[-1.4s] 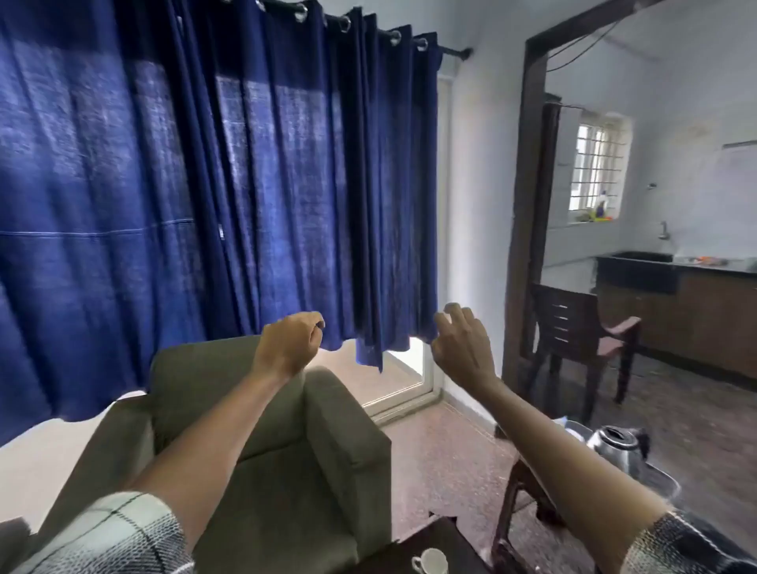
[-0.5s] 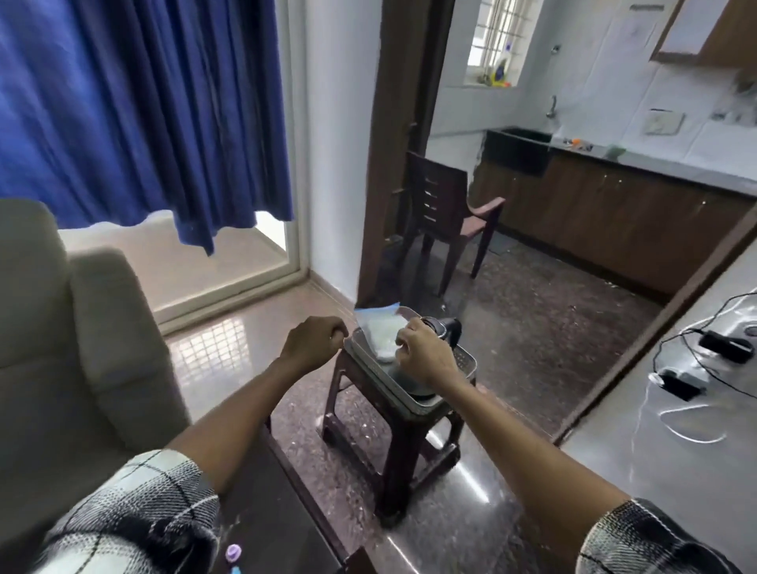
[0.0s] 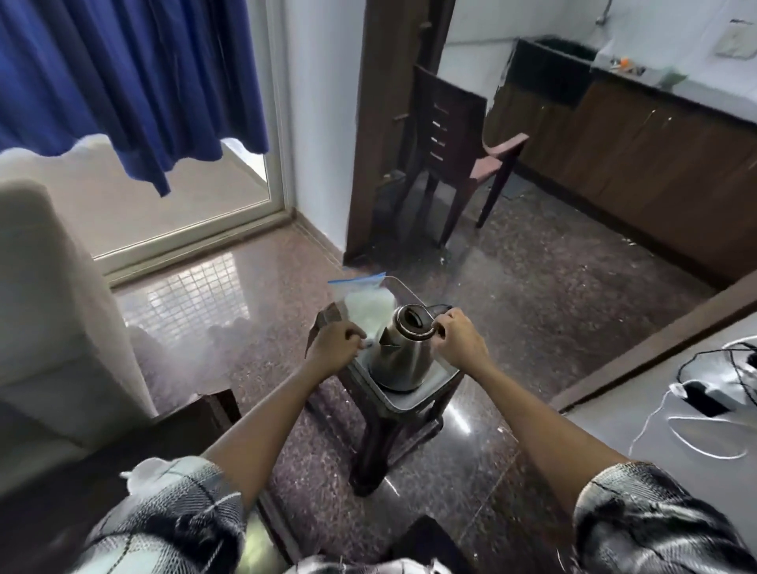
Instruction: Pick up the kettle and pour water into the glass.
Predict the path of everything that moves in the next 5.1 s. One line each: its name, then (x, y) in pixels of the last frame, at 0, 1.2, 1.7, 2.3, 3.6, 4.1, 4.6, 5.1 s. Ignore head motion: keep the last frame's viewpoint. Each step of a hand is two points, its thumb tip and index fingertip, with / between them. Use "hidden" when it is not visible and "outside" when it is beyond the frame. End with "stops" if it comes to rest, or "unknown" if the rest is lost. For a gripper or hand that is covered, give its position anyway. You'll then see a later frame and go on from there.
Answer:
steel kettle with black handle: (406, 348) (411, 333) (383, 340) (237, 573) outside outside outside outside
left hand: (351, 340)/(365, 344) (403, 307)/(391, 320) (353, 322)/(350, 328) outside outside unknown
right hand: (439, 337)/(436, 333) (442, 323)/(435, 319) (418, 320)/(419, 309) (278, 551)/(296, 514) outside unknown

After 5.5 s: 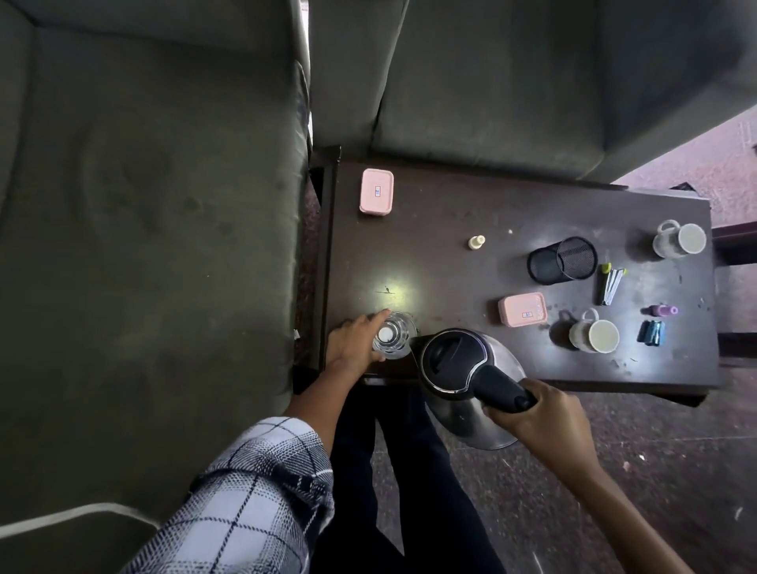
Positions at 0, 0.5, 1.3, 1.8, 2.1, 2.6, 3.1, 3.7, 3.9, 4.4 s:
steel kettle with black handle: (468, 385) (468, 391) (472, 397) (476, 400) (476, 400) (476, 403) (478, 403) (483, 404) stops
right hand: (483, 404)/(516, 414) (480, 406)/(515, 417) (487, 412)/(518, 423) (491, 414)/(527, 429) (490, 415)/(528, 430) (490, 417)/(525, 429) (493, 417)/(528, 429) (498, 419)/(538, 433) stops

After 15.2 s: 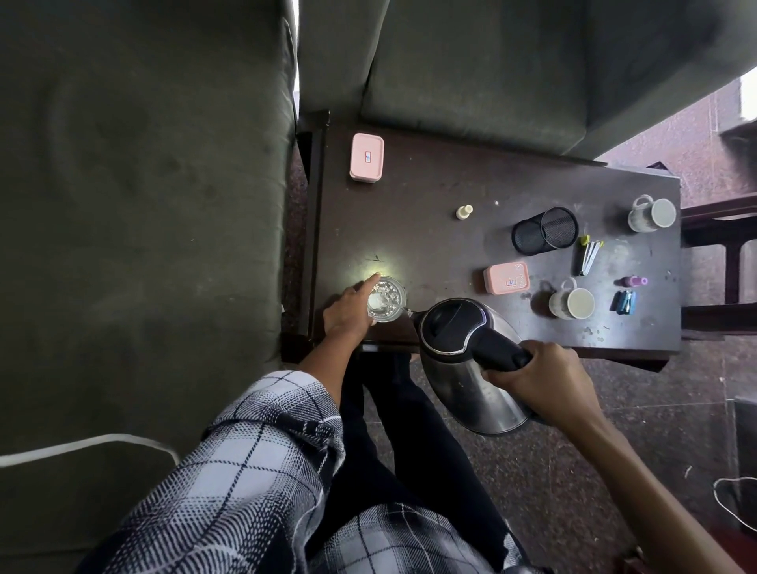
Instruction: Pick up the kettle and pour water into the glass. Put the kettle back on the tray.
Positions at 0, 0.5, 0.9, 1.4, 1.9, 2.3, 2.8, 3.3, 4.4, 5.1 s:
steel kettle with black handle: (472, 361) (471, 362) (472, 364) (474, 357) (554, 371) (714, 447) outside outside outside outside
left hand: (369, 317)/(376, 271) (367, 317)/(376, 271) (369, 318)/(376, 272) (375, 315)/(366, 270) (508, 289)/(523, 300) (703, 365)/(739, 388) outside outside outside outside
right hand: (483, 368)/(521, 376) (484, 371)/(522, 379) (485, 373)/(523, 381) (496, 385)/(519, 383) (600, 431)/(630, 432) outside outside outside outside outside

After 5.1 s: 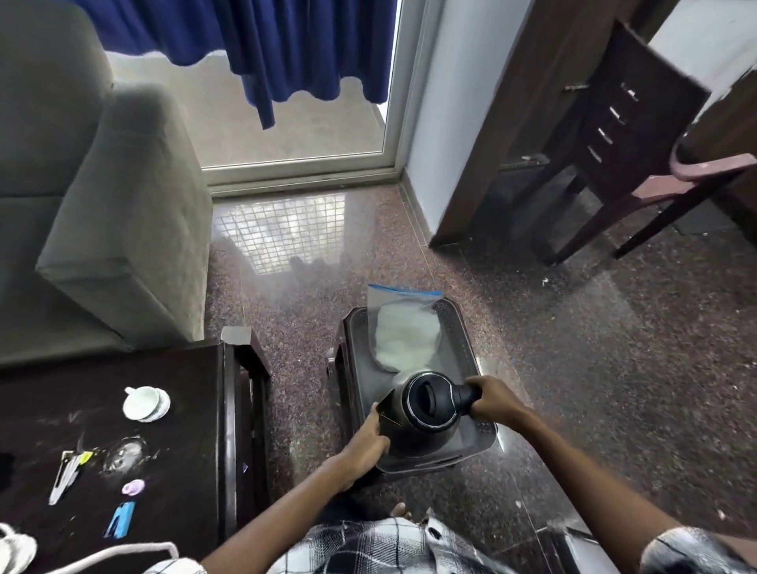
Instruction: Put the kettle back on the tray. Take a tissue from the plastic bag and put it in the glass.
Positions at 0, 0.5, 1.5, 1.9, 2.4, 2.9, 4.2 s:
zip plastic bag of tissues: (405, 331) (405, 331) (405, 330) (405, 320) (328, 343) (117, 544) outside
left hand: (382, 449)/(377, 403) (374, 398)/(385, 404) (387, 296)/(389, 300) (376, 337)/(379, 336) (313, 377)/(292, 370) outside outside
right hand: (475, 414)/(472, 405) (481, 410)/(469, 403) (419, 304)/(412, 290) (418, 307)/(420, 306) (376, 328)/(361, 332) (139, 518)/(116, 544) outside

